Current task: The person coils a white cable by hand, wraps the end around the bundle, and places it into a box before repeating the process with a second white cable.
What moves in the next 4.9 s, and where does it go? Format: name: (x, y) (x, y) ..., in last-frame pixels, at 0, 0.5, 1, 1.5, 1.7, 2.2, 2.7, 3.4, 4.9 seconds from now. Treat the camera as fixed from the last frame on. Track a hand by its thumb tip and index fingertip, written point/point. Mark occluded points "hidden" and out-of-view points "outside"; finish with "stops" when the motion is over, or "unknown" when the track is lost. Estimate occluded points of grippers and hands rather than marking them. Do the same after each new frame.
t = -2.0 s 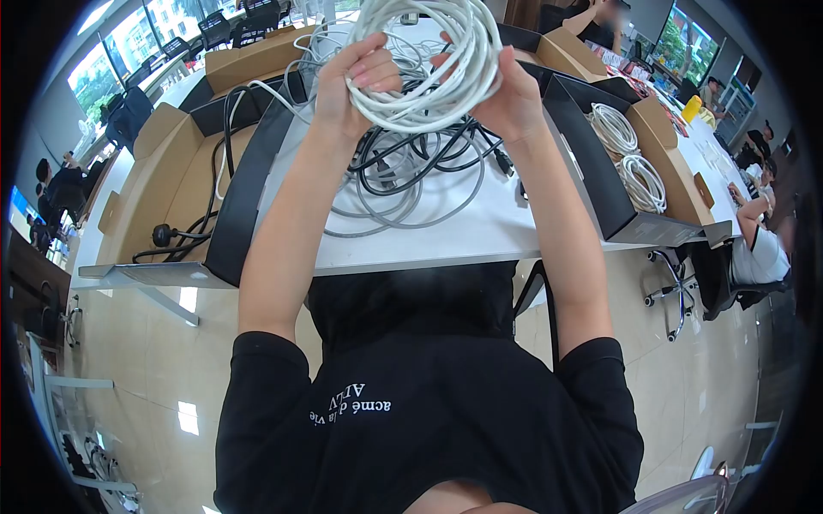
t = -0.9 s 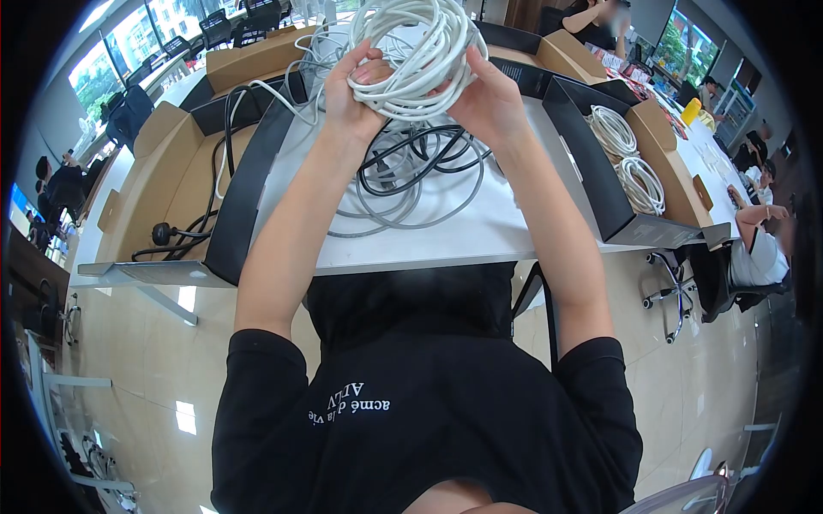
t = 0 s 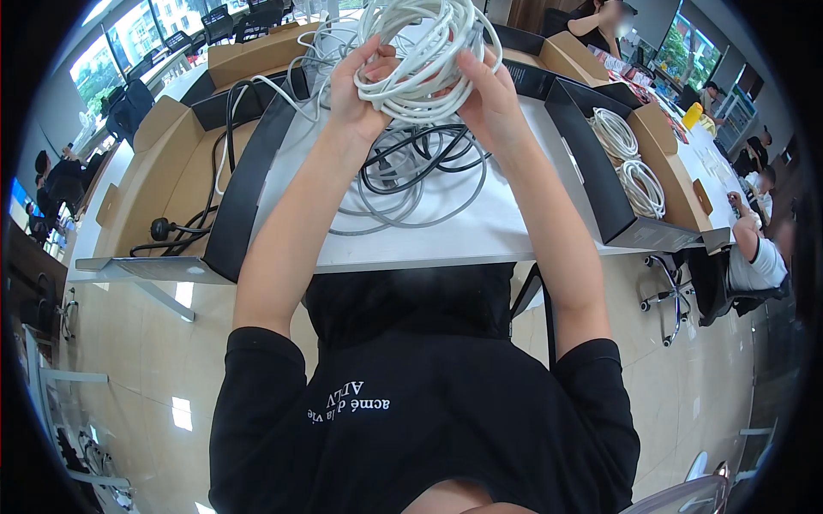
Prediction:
long coiled white cable: (424, 59) (425, 59) (438, 66) (424, 58) (381, 44) (420, 55) (438, 75) (419, 54) (422, 51)
left hand: (372, 38)/(378, 52) (372, 38)/(380, 51) (398, 44)/(389, 65) (348, 26)/(367, 33) (310, 18)/(312, 31) (353, 34)/(395, 26) (395, 42)/(426, 51) (364, 38)/(386, 44) (406, 47)/(395, 56)
right hand: (460, 57)/(441, 35) (469, 51)/(448, 42) (449, 67)/(450, 47) (507, 58)/(452, 36) (422, 85)/(419, 95) (472, 74)/(439, 61) (460, 101)/(438, 80) (454, 55)/(438, 47) (447, 67)/(444, 58)

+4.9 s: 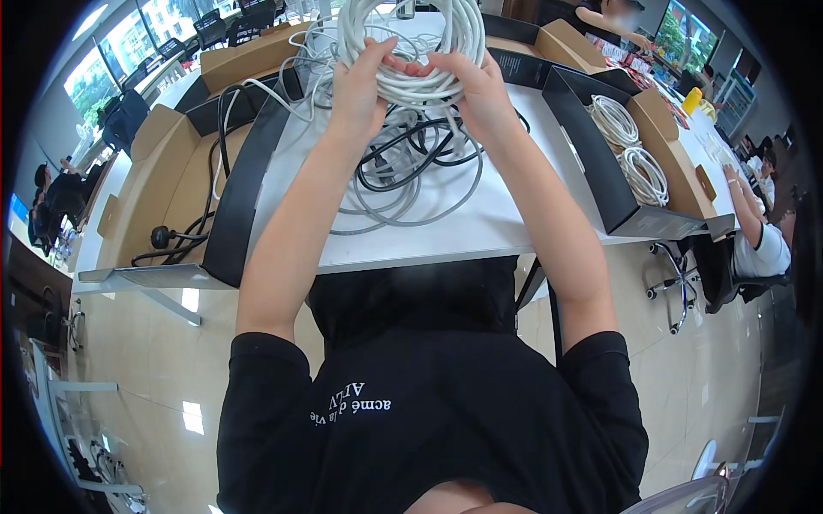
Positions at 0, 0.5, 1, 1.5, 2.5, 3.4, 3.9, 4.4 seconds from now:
long coiled white cable: (411, 45) (442, 46) (434, 53) (440, 61) (446, 68) (444, 68) (378, 34) (378, 42)
left hand: (395, 41)/(383, 51) (432, 49)/(420, 43) (397, 30)/(342, 9) (395, 44)/(405, 41) (412, 62)/(424, 60) (371, 18)/(406, 47) (294, 23)/(323, 35) (319, 31)/(336, 55)
right hand: (437, 59)/(435, 51) (474, 47)/(464, 34) (465, 57)/(462, 44) (494, 41)/(490, 51) (474, 41)/(478, 2) (478, 23)/(470, 1) (448, 69)/(434, 52) (418, 85)/(416, 67)

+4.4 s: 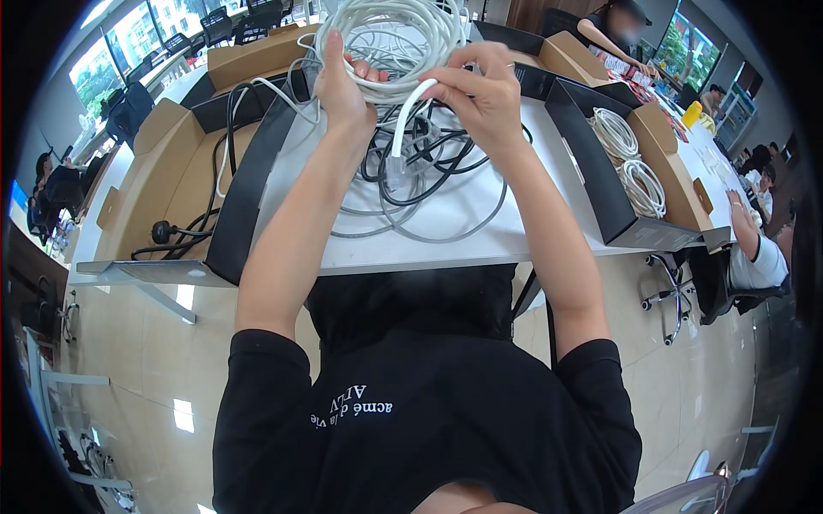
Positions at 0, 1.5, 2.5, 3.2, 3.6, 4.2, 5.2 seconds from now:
long coiled white cable: (390, 49) (430, 76) (441, 89) (449, 95) (446, 93) (447, 86) (426, 103)
left hand: (332, 34)/(347, 59) (402, 61)/(398, 71) (408, 102)/(417, 71) (419, 107)/(430, 86) (423, 86)/(424, 85) (437, 88)/(423, 78) (406, 49)/(409, 54)
right hand: (427, 93)/(427, 75) (456, 77)/(457, 41) (483, 94)/(457, 61) (494, 95)/(470, 71) (473, 85)/(462, 64) (469, 65)/(478, 55) (439, 83)/(443, 68)

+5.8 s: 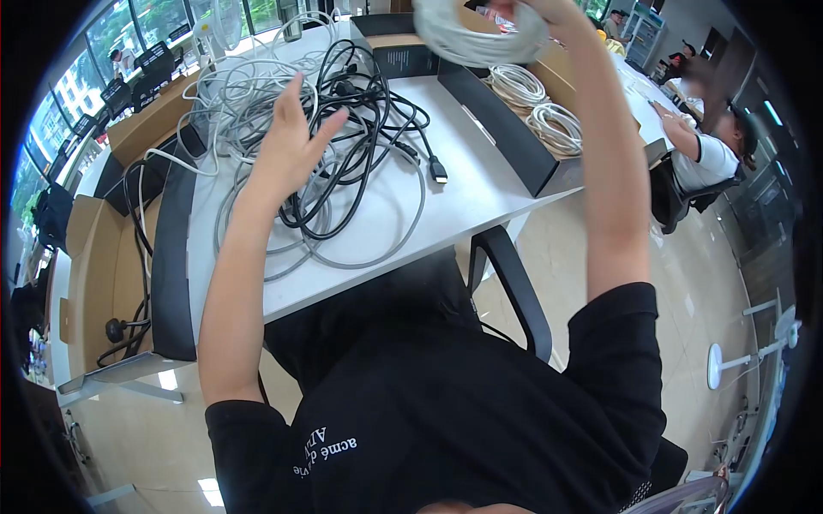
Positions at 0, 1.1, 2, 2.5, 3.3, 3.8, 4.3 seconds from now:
long coiled white cable: (478, 26) (563, 129) (557, 119) stops
shorter white cable: (206, 171) (206, 171) (206, 171) (194, 150) (164, 125) (126, 121) (129, 124)
left hand: (342, 115)/(293, 77) (346, 106)/(307, 62) unknown
right hand: (506, 0)/outside (534, 124)/(548, 86) (264, 59)/(267, 14) (309, 57)/(288, 36) outside outside outside

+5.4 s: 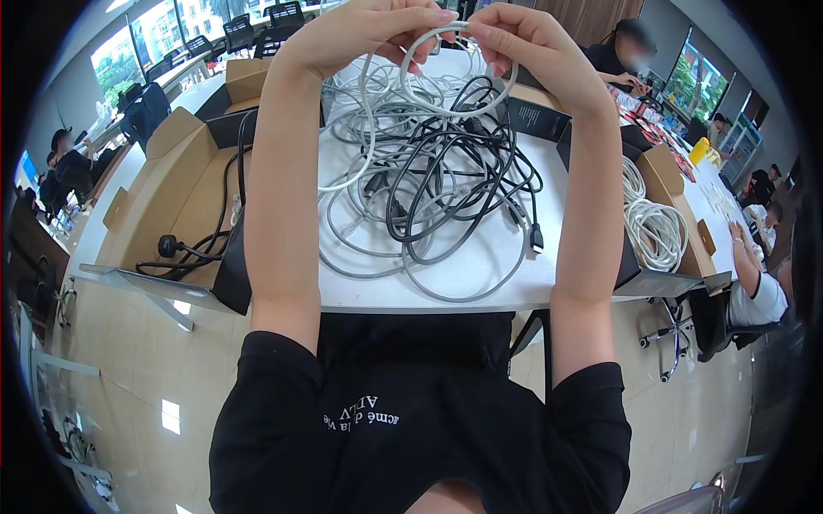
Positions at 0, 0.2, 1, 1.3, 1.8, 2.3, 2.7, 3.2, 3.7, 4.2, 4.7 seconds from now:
shorter white cable: (369, 109) (380, 105) (400, 94) (383, 94) (401, 88) (413, 74) (412, 61) (390, 55) (438, 55) (451, 19) (454, 52)
left hand: (448, 10)/(443, 38) (453, 19)/(445, 37) outside/(452, 22) outside outside/(470, 13) outside/(472, 20) outside/(476, 19) outside outside/(440, 12) outside outside
right hand: (476, 25)/(467, 38) (474, 33)/(459, 42) outside/(511, 11) outside/(499, 17) outside/(523, 13) outside/(502, 32) outside/(517, 19) outside/(533, 12) outside/(509, 21) outside/(602, 30) outside/(511, 3)

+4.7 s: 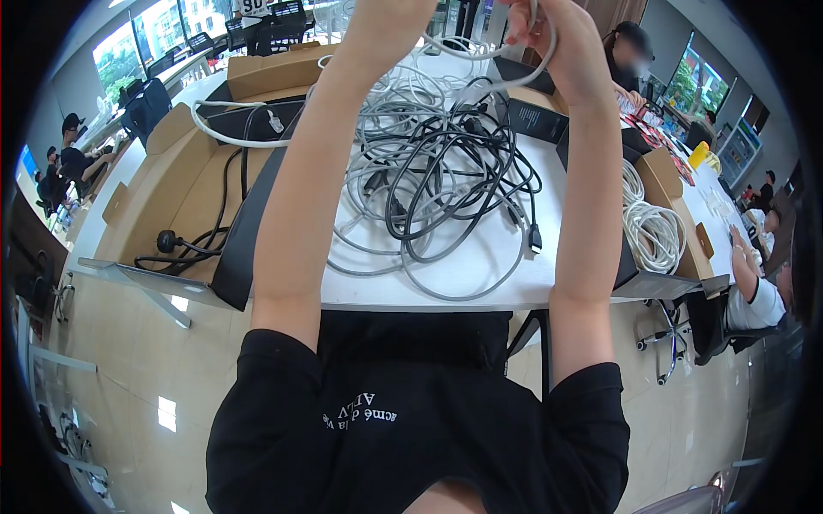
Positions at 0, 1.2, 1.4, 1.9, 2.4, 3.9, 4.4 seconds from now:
shorter white cable: (457, 51) (474, 44) (475, 44) (460, 69) (456, 97) (475, 51) (479, 54)
left hand: outside outside outside/(500, 10) (457, 2)/(442, 19) (460, 31)/(451, 30) outside outside/(470, 26)
right hand: outside/(514, 5) outside/(592, 29) outside/(597, 33) outside/(500, 2) (446, 17)/(455, 15) outside/(544, 10) outside/(534, 16)

